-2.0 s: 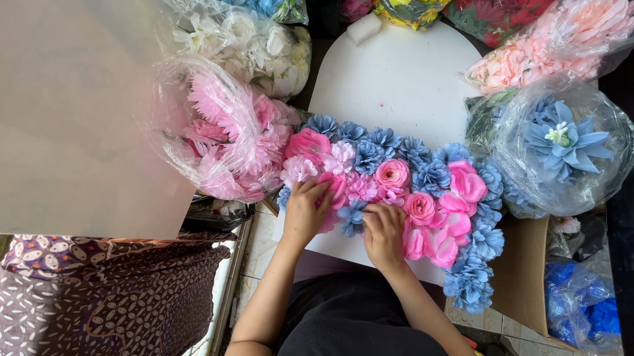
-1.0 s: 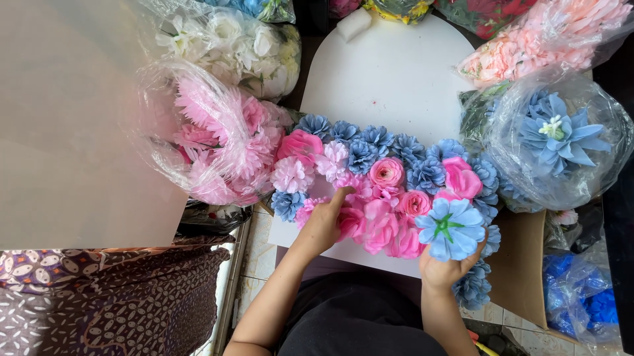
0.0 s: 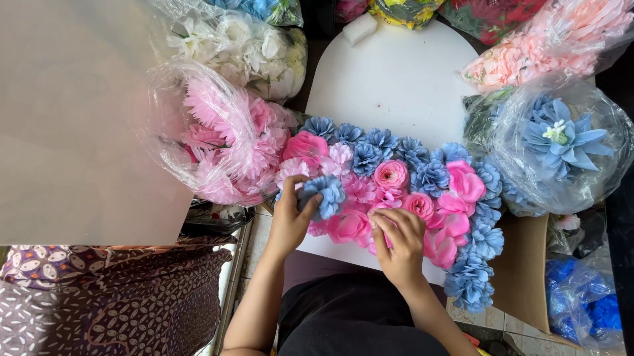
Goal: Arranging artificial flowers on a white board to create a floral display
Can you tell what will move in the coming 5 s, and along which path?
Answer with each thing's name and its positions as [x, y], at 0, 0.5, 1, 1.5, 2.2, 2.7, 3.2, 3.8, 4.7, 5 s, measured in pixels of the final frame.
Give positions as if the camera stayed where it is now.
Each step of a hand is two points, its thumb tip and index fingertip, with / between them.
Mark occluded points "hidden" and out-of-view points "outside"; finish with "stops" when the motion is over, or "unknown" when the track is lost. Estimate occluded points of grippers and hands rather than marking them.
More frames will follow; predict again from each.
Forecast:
bright pink rose: [305, 148] [305, 148] [305, 148] [309, 152] [313, 155] [315, 157] [311, 158] [297, 212] [323, 225] [331, 223]
pink carnation: [318, 225] [318, 225] [318, 225] [318, 225] [318, 225] [318, 225] [318, 225] [335, 220] [355, 215] [357, 214]
left hand: [318, 199]/[310, 181] [316, 194]/[315, 186] [305, 167]/[308, 154] [299, 160]/[300, 150] [302, 164]/[305, 154] [307, 166]/[310, 154] [303, 160]/[307, 153] [300, 210]/[293, 199] [308, 224]/[325, 212] [317, 223]/[329, 214]
right hand: [374, 221]/[368, 215] [360, 226]/[353, 221] [345, 231]/[336, 226] [322, 230]/[314, 220] [322, 225]/[317, 222] [323, 226]/[318, 224] [322, 225]/[319, 224] [320, 226]/[319, 226] [370, 216]/[369, 223] [370, 217]/[370, 224]

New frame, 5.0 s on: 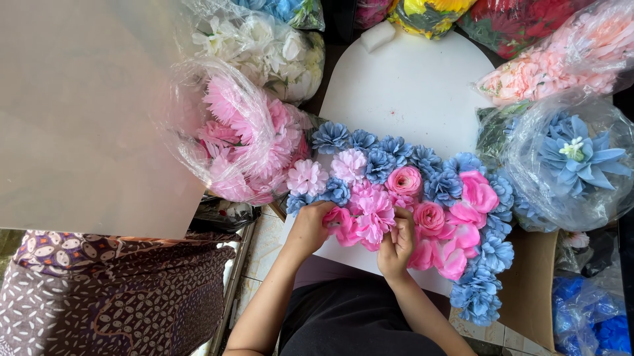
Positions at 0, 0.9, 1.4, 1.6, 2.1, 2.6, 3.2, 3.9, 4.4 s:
bright pink rose: [342, 224] [332, 222] [325, 220] stops
pink carnation: [374, 217] [339, 228] [327, 147] [327, 152] stops
blue fabric flower: [297, 203] [297, 203] hidden hidden hidden [305, 201] [295, 209] [319, 216] [362, 206]
left hand: [327, 223]/[340, 216] [330, 238]/[346, 212] [323, 166]/[317, 151] [322, 169]/[319, 157] [320, 174]/[312, 157] [312, 210]/[297, 194] [288, 204]/[288, 208] [315, 215]/[310, 202] [312, 186]/[305, 179]
right hand: [382, 222]/[381, 228] [345, 251]/[348, 240] [353, 251]/[348, 246] [355, 249]/[348, 243] [352, 248]/[345, 242] [334, 239]/[330, 222] [334, 237]/[331, 228] [320, 222]/[323, 207] [366, 207]/[371, 199]

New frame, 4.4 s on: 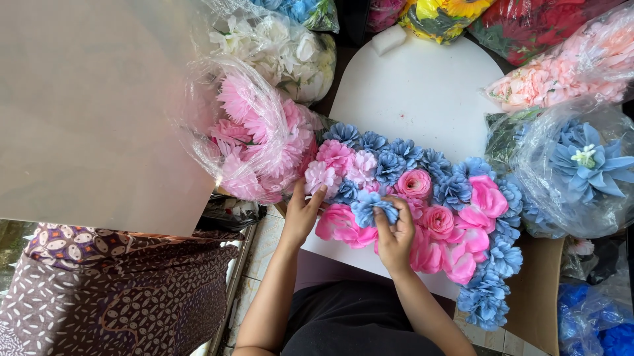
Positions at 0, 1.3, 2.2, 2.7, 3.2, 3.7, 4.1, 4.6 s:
pink carnation: [334, 156] [342, 155] [309, 205] [314, 203] [315, 203] [320, 213] stops
blue fabric flower: [372, 208] [355, 209] [360, 212] [360, 212] [363, 210] [364, 218] [340, 148] [335, 154]
left hand: [321, 187]/[314, 180] [334, 153]/[334, 155] [306, 207]/[306, 205] [310, 206]/[313, 200] [310, 208]/[314, 205] [354, 230]/[361, 207] [333, 154]/[331, 151] [322, 152]/[327, 147]
right hand: [375, 209]/[380, 201] [355, 217]/[350, 202] [359, 213]/[358, 204] [360, 213]/[360, 205] [362, 213]/[364, 203] [368, 221]/[377, 203] [380, 215]/[392, 200] [381, 215]/[389, 204]

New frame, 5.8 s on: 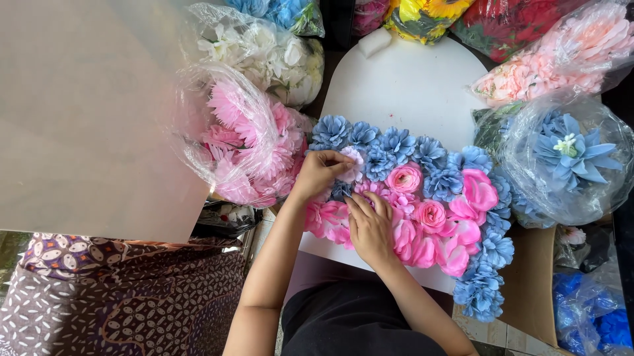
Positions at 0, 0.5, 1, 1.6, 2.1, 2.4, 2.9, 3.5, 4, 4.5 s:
blue fabric flower: [341, 190] [341, 190] [341, 190] [338, 190] [335, 191] [369, 172] [358, 170] [346, 162] stops
pale pink carnation: [350, 164] hidden hidden [352, 162] [343, 154] [328, 158] [343, 197] [340, 193] [338, 187] [345, 190]
left hand: [349, 168]/[352, 163] [368, 157]/[365, 135] [367, 176]/[378, 141] [343, 161]/[349, 162] [339, 152]/[335, 157] [322, 158]/[321, 160] [340, 190]/[340, 188] [337, 199]/[334, 185] [336, 189]/[336, 174] [337, 192]/[339, 177]
right hand: [351, 212]/[344, 197] [350, 211]/[342, 201] [349, 210]/[343, 200] [349, 208]/[343, 199] [359, 203]/[350, 194] [375, 193]/[385, 178] [376, 182]/[377, 174] [361, 175]/[353, 168] [364, 177]/[355, 168] [364, 181]/[356, 177]

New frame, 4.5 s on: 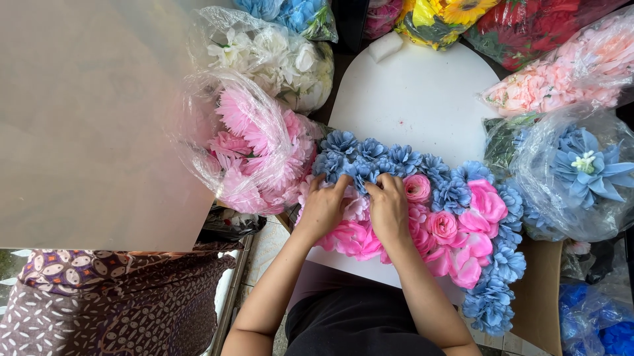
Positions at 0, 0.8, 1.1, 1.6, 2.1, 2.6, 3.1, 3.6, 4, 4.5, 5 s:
pink ranunculus: [416, 189] [416, 189] [416, 189] [416, 189] [416, 189] [416, 189] [416, 189] [416, 189] [417, 191] [418, 190] [368, 167]
left hand: [346, 201]/[347, 186] [354, 208]/[346, 183] [353, 208]/[345, 186] [354, 207]/[361, 166] [355, 205]/[363, 176] [355, 194]/[353, 168] [438, 184]/[445, 167] [422, 191]/[421, 167] [403, 193]/[403, 180] [400, 183]/[412, 182] [355, 169]/[354, 165]
right hand: [372, 191]/[364, 186] [374, 195]/[364, 187] [381, 188]/[372, 179] [378, 186]/[369, 182] [377, 188]/[371, 178] [416, 193]/[415, 177] [496, 217]/[498, 201] [476, 222]/[478, 207] [470, 234]/[482, 221] [472, 229]/[479, 219] [470, 224]/[474, 213]

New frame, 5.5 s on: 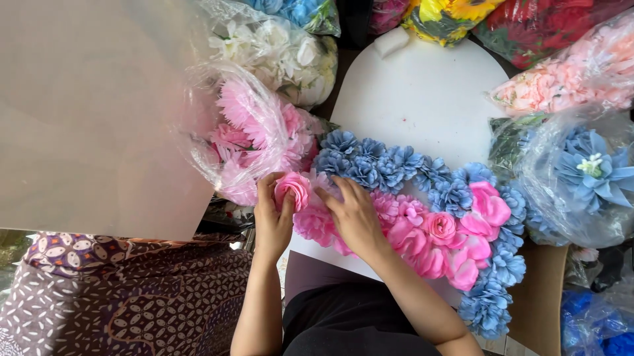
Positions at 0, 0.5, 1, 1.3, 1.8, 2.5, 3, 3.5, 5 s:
pale pink carnation: [321, 185] [314, 182] [346, 166] [388, 168] [423, 173] [393, 194] [407, 197] [406, 198] hidden
pink ranunculus: [292, 191] [292, 191] [299, 189] [324, 192] stops
pink carnation: [411, 210] [411, 210] [411, 210] [411, 210] [411, 210] [411, 210] [422, 219] [479, 204] [400, 213]
left hand: [290, 190]/[281, 172] [291, 190]/[280, 173] [297, 189]/[289, 175] [320, 192]/[319, 190] [322, 197]/[321, 192] [388, 212]/[388, 196] [399, 214]/[400, 199] [407, 214]/[398, 210] [394, 236]/[397, 216]
right hand: [329, 203]/[317, 191] [326, 197]/[317, 195] [353, 179]/[349, 181] [390, 185]/[389, 186] [422, 191]/[423, 194] [429, 218]/[427, 208] [422, 223]/[415, 221] [475, 215]/[476, 221] [408, 227]/[406, 225]

